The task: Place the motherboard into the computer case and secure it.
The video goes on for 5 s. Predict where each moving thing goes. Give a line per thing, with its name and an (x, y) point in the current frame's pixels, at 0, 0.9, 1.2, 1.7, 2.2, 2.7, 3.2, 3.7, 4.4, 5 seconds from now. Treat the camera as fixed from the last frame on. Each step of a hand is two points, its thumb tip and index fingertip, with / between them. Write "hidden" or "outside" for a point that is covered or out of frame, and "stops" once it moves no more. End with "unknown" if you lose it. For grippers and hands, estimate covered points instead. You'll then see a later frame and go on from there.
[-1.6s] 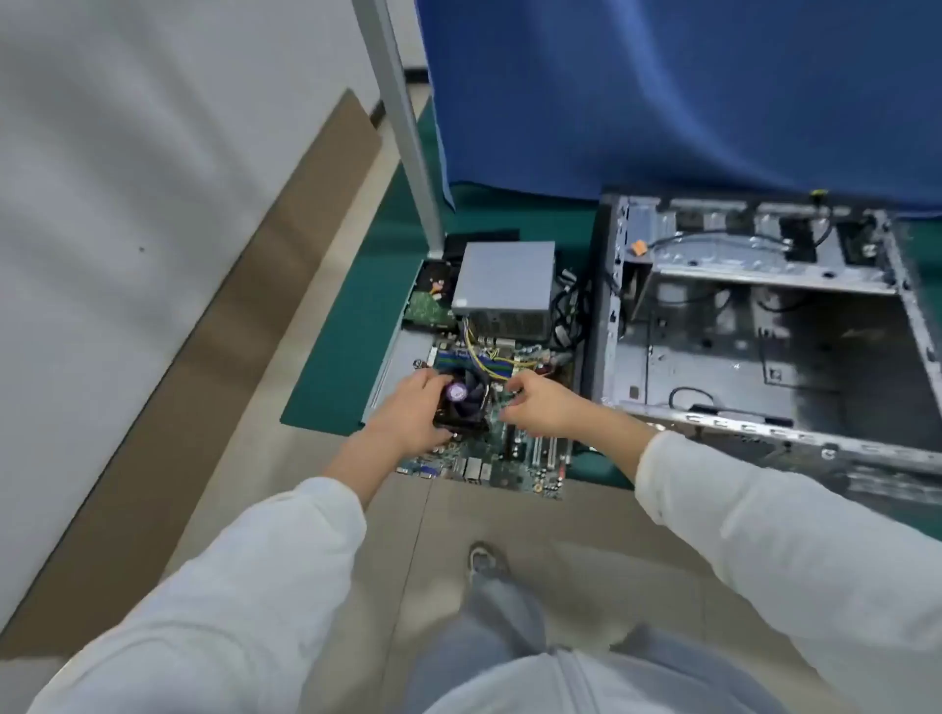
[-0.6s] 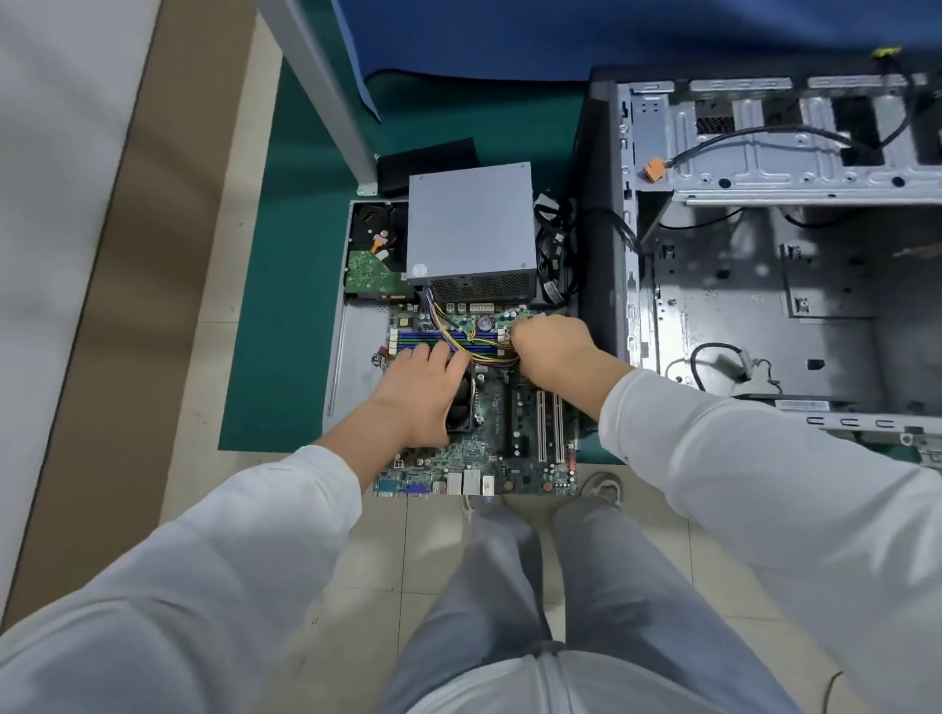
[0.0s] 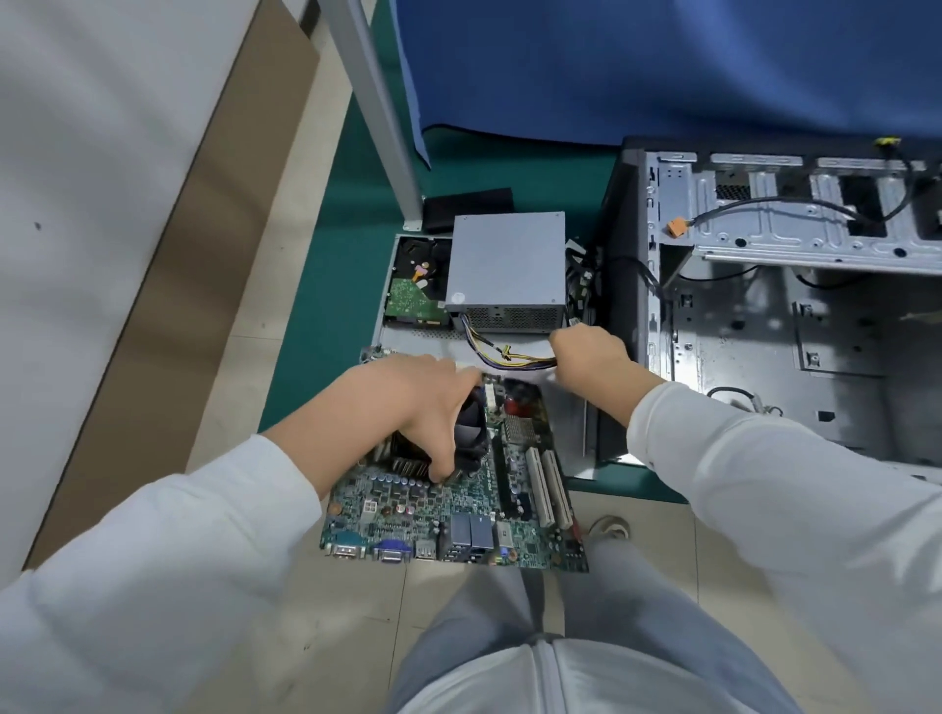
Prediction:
green motherboard with CPU fan: (456, 459) (770, 456) (926, 472) outside outside (848, 388) (815, 372) (834, 374) (838, 370) (834, 351)
yellow and black power cable bundle: (503, 362) (537, 374) stops
left hand: (444, 478)/(462, 395) (801, 480)/(795, 340) outside/(940, 355) (939, 462)/(879, 367) (934, 430)/(829, 360) (818, 359)/(741, 310) (760, 352)/(646, 339) (712, 378)/(668, 385) (712, 380)/(667, 375) (726, 365)/(681, 359)
right hand: (574, 360)/(566, 359) (729, 338)/(731, 344) (864, 367)/(851, 367) outside/(869, 353) (912, 458)/(862, 372) (819, 386)/(806, 305) (796, 376)/(783, 298) (831, 387)/(836, 341) (852, 426)/(816, 394) (850, 407)/(813, 371)

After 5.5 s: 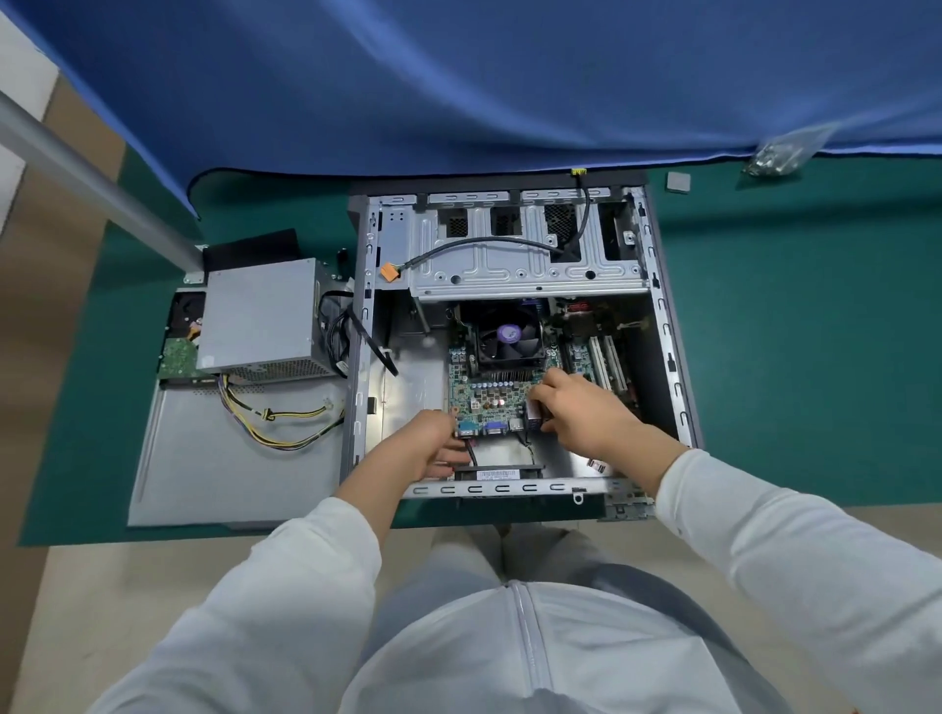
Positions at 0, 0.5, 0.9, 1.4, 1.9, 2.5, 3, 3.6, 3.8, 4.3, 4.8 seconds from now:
green motherboard with CPU fan: (539, 368) (529, 357) (529, 357) (527, 355) (526, 352) (542, 389) (541, 377) (543, 385) (539, 386) stops
black cable with white label: (471, 450) (486, 432) (459, 402) (452, 409) (472, 420) (475, 416) (479, 413) (487, 403) (479, 393) stops
left hand: (448, 430)/(454, 425) (489, 439)/(466, 456) (480, 403)/(466, 414) (486, 411)/(479, 410) (491, 426)/(484, 422) (495, 419)/(487, 424) (489, 415)/(484, 420) (497, 422)/(488, 393) (441, 381)/(430, 383) (426, 386)/(397, 404) (424, 385)/(397, 404)
right hand: (545, 419)/(534, 396) (540, 403)/(525, 379) (534, 417)/(544, 416) (509, 441)/(512, 443) (544, 401)/(537, 374) (551, 435)/(547, 422) (528, 402)/(507, 324) (531, 408)/(508, 332) (531, 413)/(507, 333) (525, 418)/(501, 336) (516, 429)/(489, 345)

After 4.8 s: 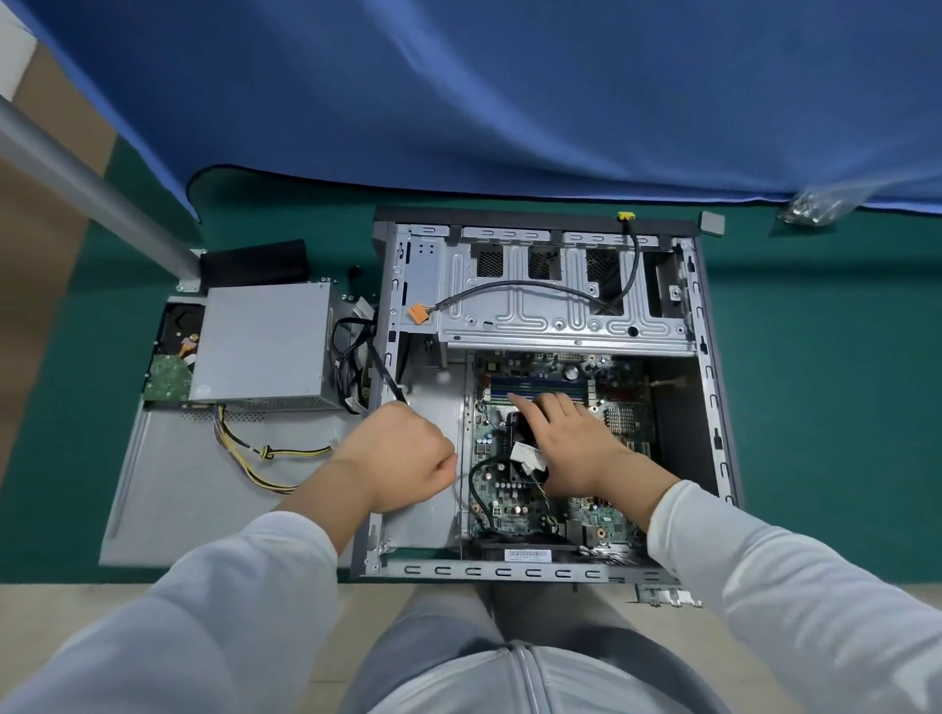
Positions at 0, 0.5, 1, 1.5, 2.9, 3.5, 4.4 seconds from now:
left hand: (448, 444)/(415, 460) (448, 443)/(413, 459) (448, 442)/(413, 459) (450, 442)/(415, 459) (447, 443)/(416, 461) (407, 426)/(378, 362) (384, 446)/(359, 370)

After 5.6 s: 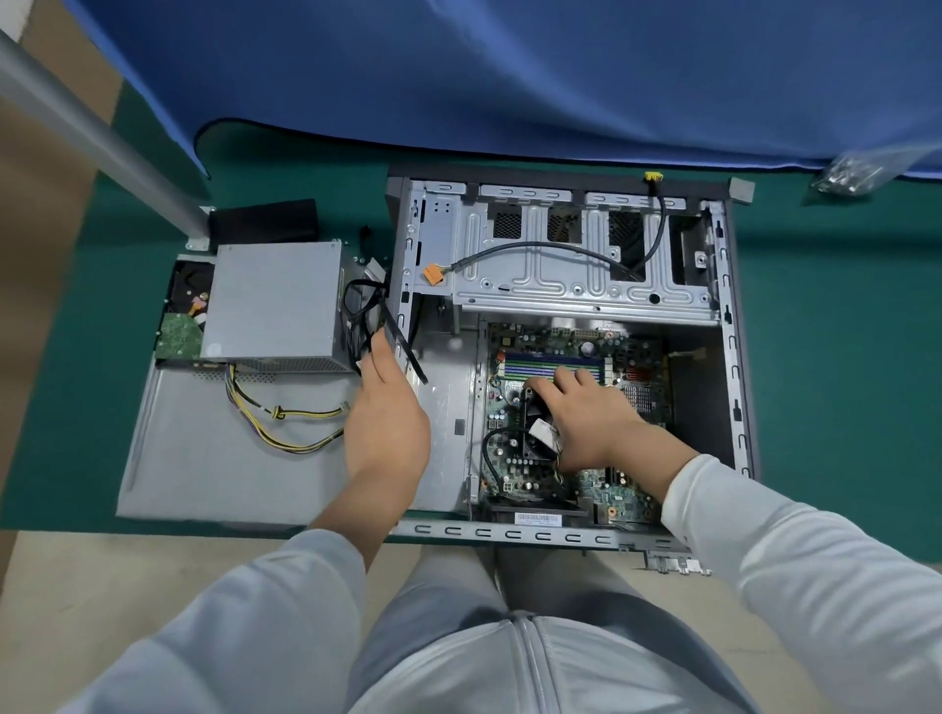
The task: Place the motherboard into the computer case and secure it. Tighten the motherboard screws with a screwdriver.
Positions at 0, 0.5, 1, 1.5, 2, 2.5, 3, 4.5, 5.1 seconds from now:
slim gray screwdriver: hidden hidden hidden hidden hidden hidden hidden (650, 317) (414, 174)
left hand: (392, 409)/(369, 331) (388, 409)/(368, 332) (388, 409)/(368, 331) (393, 404)/(367, 329) (388, 403)/(370, 330) (399, 393)/(373, 327) (592, 414)/(564, 365) (563, 368)/(572, 353) (278, 227)/(296, 224)
right hand: (556, 463)/(532, 377) (554, 458)/(533, 381) (546, 455)/(528, 366) (545, 459)/(535, 395) (562, 459)/(545, 366) (566, 446)/(544, 367) (648, 397)/(632, 383) (649, 322)/(627, 308) (395, 187)/(400, 184)

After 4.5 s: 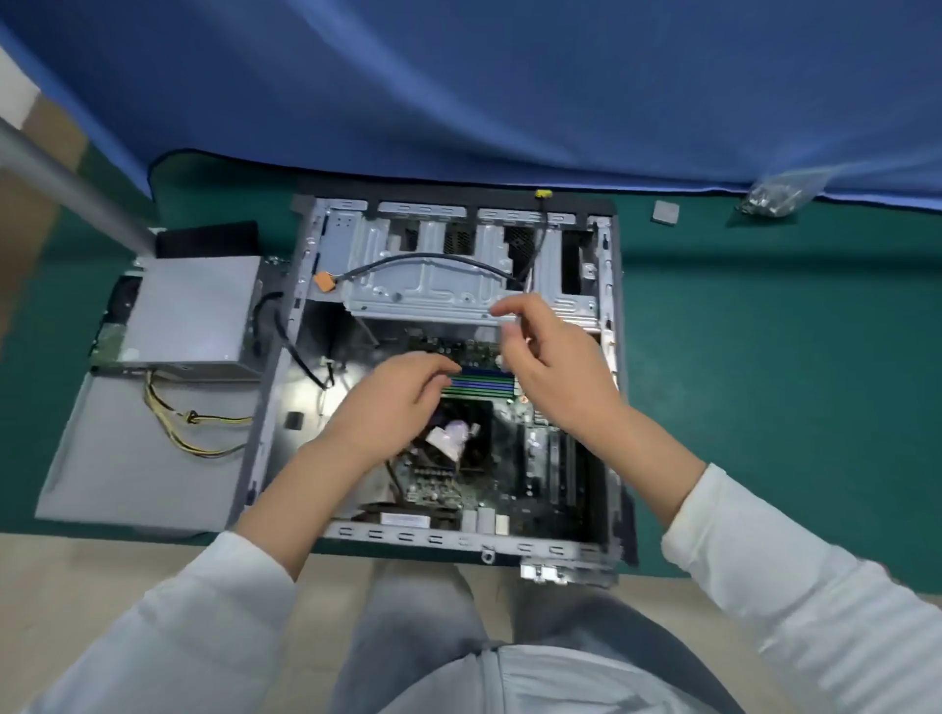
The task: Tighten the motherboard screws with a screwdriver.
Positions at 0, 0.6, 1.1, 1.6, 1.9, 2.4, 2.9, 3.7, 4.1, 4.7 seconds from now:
slim gray screwdriver: (509, 319) (314, 192) (321, 202) (319, 202) (319, 202) (327, 219) (422, 353) (452, 364) (460, 362) (460, 357)
small metal screw: hidden hidden hidden hidden hidden (270, 206) (390, 334) (405, 362) stops
left hand: (444, 372)/(459, 359) (194, 240)/(214, 238) (267, 242)/(276, 239) (288, 256)/(284, 254) (284, 252)/(281, 259) (267, 207)/(266, 182) (384, 337)/(391, 333) (397, 356)/(401, 353) (405, 363)/(410, 361) (406, 365)/(410, 360)
right hand: (504, 323)/(491, 312) (299, 204)/(300, 200) (310, 218)/(308, 212) (306, 217)/(303, 210) (306, 214)/(304, 208) (295, 232)/(299, 223) (396, 369)/(391, 342) (440, 362)/(443, 368) (445, 363)/(450, 366) (446, 351)/(454, 360)

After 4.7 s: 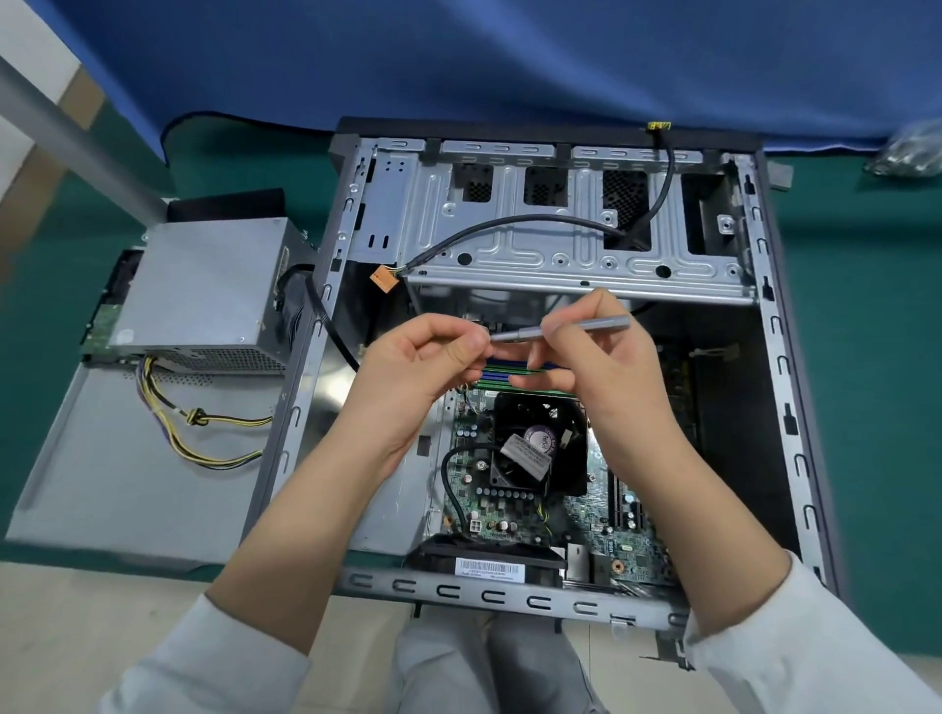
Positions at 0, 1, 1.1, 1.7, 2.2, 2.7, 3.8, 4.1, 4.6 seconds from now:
slim gray screwdriver: (561, 328) (549, 321) (549, 326) (494, 319) (485, 314) (489, 317) hidden hidden hidden
left hand: (485, 338)/(489, 333) (470, 358)/(456, 334) (467, 387)/(455, 359) (459, 387)/(461, 381) (465, 386)/(475, 378) (476, 387)/(465, 390) (475, 387)/(457, 403) stops
right hand: (538, 321)/(553, 333) (547, 313)/(542, 311) (548, 319)/(541, 318) (494, 317)/(496, 324) (482, 315)/(487, 317) (472, 316)/(486, 316) (508, 327)/(492, 305) (497, 333)/(477, 305) (496, 313)/(467, 277)

